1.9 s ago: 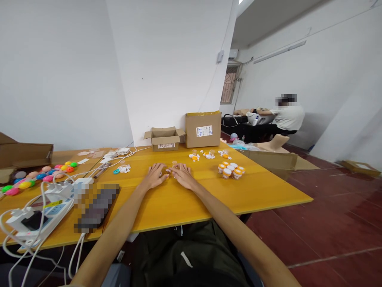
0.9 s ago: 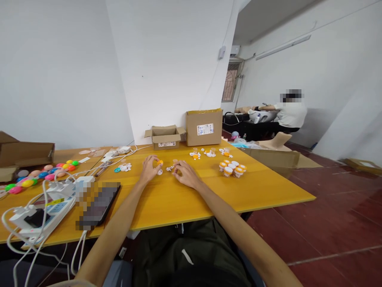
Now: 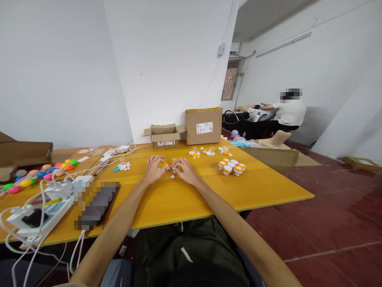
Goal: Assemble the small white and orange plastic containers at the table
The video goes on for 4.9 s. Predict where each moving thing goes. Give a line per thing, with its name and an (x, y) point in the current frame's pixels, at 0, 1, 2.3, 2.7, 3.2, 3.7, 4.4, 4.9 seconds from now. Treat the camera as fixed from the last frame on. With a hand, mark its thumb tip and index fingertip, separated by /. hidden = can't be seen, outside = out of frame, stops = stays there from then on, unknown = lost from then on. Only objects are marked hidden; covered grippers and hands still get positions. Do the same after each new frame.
small white and orange plastic container: (164, 167) (172, 175) stops
left hand: (166, 166)/(166, 166) (173, 178)/(175, 176) (172, 178)/(175, 173) (173, 178)/(175, 174) (172, 178)/(175, 174) (172, 177)/(174, 174) (173, 179)/(173, 177) (173, 177)/(174, 171)
right hand: (172, 168)/(172, 172) (175, 164)/(175, 167) (170, 174)/(170, 177) (170, 170)/(170, 173) (170, 170)/(170, 173) (171, 170)/(170, 173) (170, 176)/(171, 178) (171, 173)/(171, 174)

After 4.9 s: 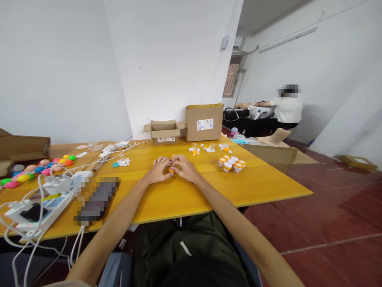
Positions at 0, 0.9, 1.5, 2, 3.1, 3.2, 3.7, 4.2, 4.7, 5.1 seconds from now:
left hand: (173, 174)/(174, 168) (172, 175)/(172, 170) (172, 175)/(173, 169) (172, 172)/(172, 170) (171, 165)/(171, 164) (170, 163)/(171, 164) (168, 161)/(170, 163) (170, 163)/(170, 164) (165, 159)/(168, 162) (169, 164)/(171, 168)

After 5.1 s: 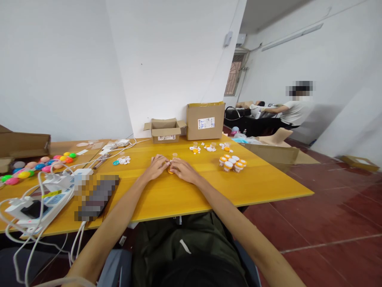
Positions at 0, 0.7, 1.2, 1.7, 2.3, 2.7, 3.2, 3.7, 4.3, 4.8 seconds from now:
small white plastic piece: hidden hidden hidden hidden (159, 166) (159, 165) (168, 166) (170, 167) hidden hidden
left hand: (170, 163)/(171, 166) (169, 166)/(171, 167) (171, 171)/(171, 173) (171, 171)/(170, 173) (159, 168)/(164, 166) (159, 167)/(163, 165) (169, 168)/(170, 170) stops

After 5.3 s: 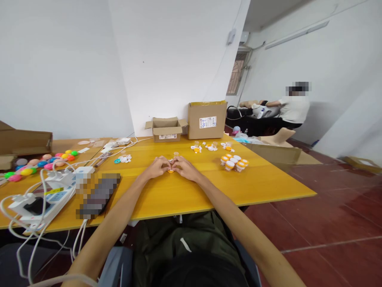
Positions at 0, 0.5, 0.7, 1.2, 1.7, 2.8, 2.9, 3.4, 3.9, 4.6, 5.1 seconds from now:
right hand: (171, 170)/(169, 172) (170, 170)/(171, 172) (170, 170)/(171, 172) (171, 169)/(171, 172) (171, 170)/(170, 172) (170, 170)/(171, 172) (169, 170)/(171, 172) (171, 168)/(171, 170) (177, 164)/(173, 166) stops

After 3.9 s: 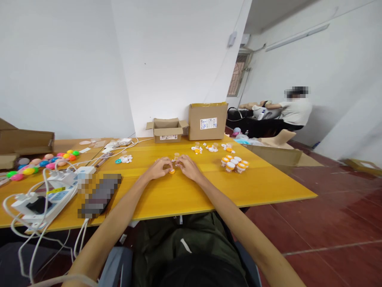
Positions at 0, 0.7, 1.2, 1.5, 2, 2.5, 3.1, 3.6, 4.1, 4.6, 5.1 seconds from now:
right hand: (177, 165)/(174, 167) (177, 167)/(173, 169) (177, 167)/(175, 168) (176, 165)/(175, 167) (172, 169)/(172, 171) (172, 170)/(172, 172) (172, 170)/(171, 172) (172, 170)/(171, 172) (173, 169)/(171, 172) (177, 165)/(175, 167) (176, 166)/(173, 169)

